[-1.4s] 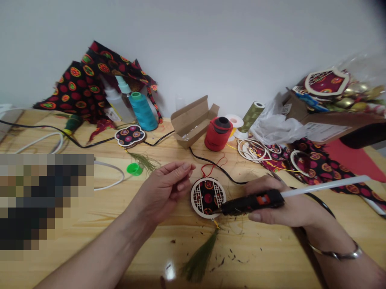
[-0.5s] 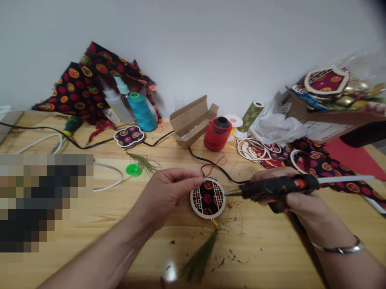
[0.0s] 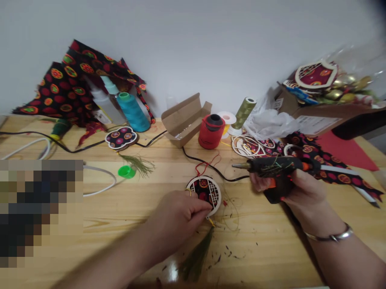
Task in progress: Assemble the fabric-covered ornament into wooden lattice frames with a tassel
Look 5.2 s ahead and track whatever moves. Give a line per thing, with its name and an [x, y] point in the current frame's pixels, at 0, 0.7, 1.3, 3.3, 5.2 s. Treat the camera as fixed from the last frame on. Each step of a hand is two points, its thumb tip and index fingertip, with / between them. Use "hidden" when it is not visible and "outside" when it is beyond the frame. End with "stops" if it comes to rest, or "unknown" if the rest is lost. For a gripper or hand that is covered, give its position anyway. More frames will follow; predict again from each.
black hot glue gun: [276, 169] [277, 169] [275, 170] hidden [268, 171]
left hand: [208, 208]/[214, 217] [204, 206]/[207, 213] [208, 209]/[209, 216] [172, 176]/[168, 157] [179, 169]/[183, 164]
right hand: [298, 172]/[271, 185] [293, 171]/[269, 184] [290, 174]/[267, 182] unknown

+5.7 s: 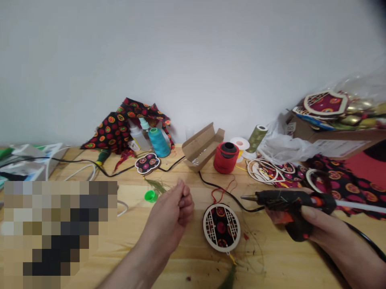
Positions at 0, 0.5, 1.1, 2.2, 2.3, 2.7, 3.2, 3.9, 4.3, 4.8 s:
black hot glue gun: [291, 203] [292, 202] [292, 202] [290, 201] [292, 201] [294, 189] [273, 223] [266, 228] stops
left hand: [187, 175]/[185, 194] [191, 128]/[198, 141] [202, 130]/[208, 137] [213, 202]/[222, 192] [213, 202]/[222, 192] [213, 200]/[217, 194] [209, 201]/[208, 191] [204, 193]/[205, 190] [207, 196]/[202, 192] [205, 195]/[202, 194]

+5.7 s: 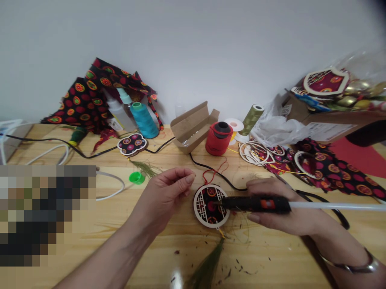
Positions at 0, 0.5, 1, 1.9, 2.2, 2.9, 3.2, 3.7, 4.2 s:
black hot glue gun: [256, 204] [262, 201] [282, 181] [284, 180] [283, 180] [283, 179] [282, 180] [286, 172] [288, 169]
left hand: [197, 177]/[193, 175] [203, 186]/[201, 179] [209, 198]/[213, 183] [197, 206]/[217, 186] [194, 207]/[215, 185] [194, 205]/[214, 181] [194, 205]/[215, 182] [260, 261]/[261, 258] [290, 283]/[292, 261]
right hand: [247, 210]/[265, 217] [256, 209]/[257, 198] [281, 188]/[266, 193] [286, 188]/[267, 192] [284, 186]/[268, 192] [281, 183]/[272, 191] [282, 188]/[269, 191] [287, 175]/[271, 177] [289, 171]/[276, 173]

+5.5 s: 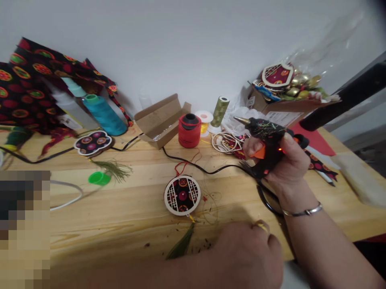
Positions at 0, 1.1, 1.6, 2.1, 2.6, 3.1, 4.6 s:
black hot glue gun: [267, 138] [257, 143] [251, 149] [244, 157] [240, 159] [235, 159] [229, 164]
left hand: [268, 261]/[267, 254] [278, 240]/[272, 231] [238, 222]/[233, 219] [154, 129]/[162, 131] [148, 132]/[153, 122] [151, 136]/[142, 118] [166, 169]/[172, 169]
right hand: [283, 134]/[262, 148] [268, 138]/[250, 147] [254, 148]/[241, 155] [242, 158]/[229, 157] [237, 160]/[231, 163] [232, 160]/[226, 172] [217, 167]/[222, 168]

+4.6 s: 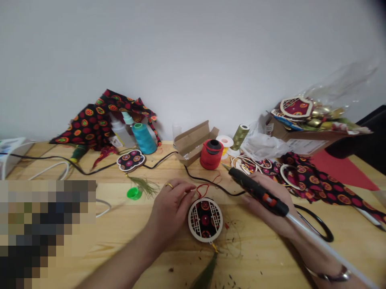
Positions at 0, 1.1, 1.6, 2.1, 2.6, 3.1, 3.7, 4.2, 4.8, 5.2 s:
black hot glue gun: [256, 191] [242, 206] [243, 209] [243, 210] [237, 207] [242, 210] [236, 199] [246, 188] stops
left hand: [193, 189]/[198, 190] [190, 190]/[194, 183] [189, 190]/[194, 182] [190, 190]/[195, 182] [187, 187]/[190, 179] [188, 187]/[192, 180] [193, 191]/[197, 181] [190, 192]/[190, 178] [209, 247]/[204, 182] [207, 240]/[201, 179]
right hand: [243, 193]/[249, 194] [249, 207]/[240, 200] [254, 209]/[238, 198] [263, 206]/[237, 193] [244, 227]/[234, 211] [258, 205]/[239, 199] [248, 196]/[234, 190] [212, 238]/[207, 200] [205, 205]/[207, 209] [202, 207]/[202, 208]

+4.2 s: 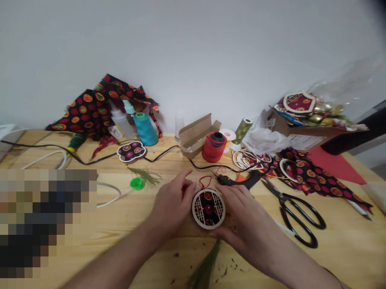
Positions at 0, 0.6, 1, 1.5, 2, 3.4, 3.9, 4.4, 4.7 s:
left hand: [194, 183]/[193, 170] [212, 234]/[208, 174] [210, 228]/[205, 170] [211, 225]/[207, 171] [211, 226]/[207, 173] [212, 226]/[208, 174] [203, 190]/[195, 165] [196, 213]/[186, 189] [184, 220]/[177, 201]
right hand: [216, 226]/[211, 190] [208, 195]/[210, 200] [205, 198]/[205, 198] [206, 196]/[205, 196] [212, 190]/[210, 198] unknown

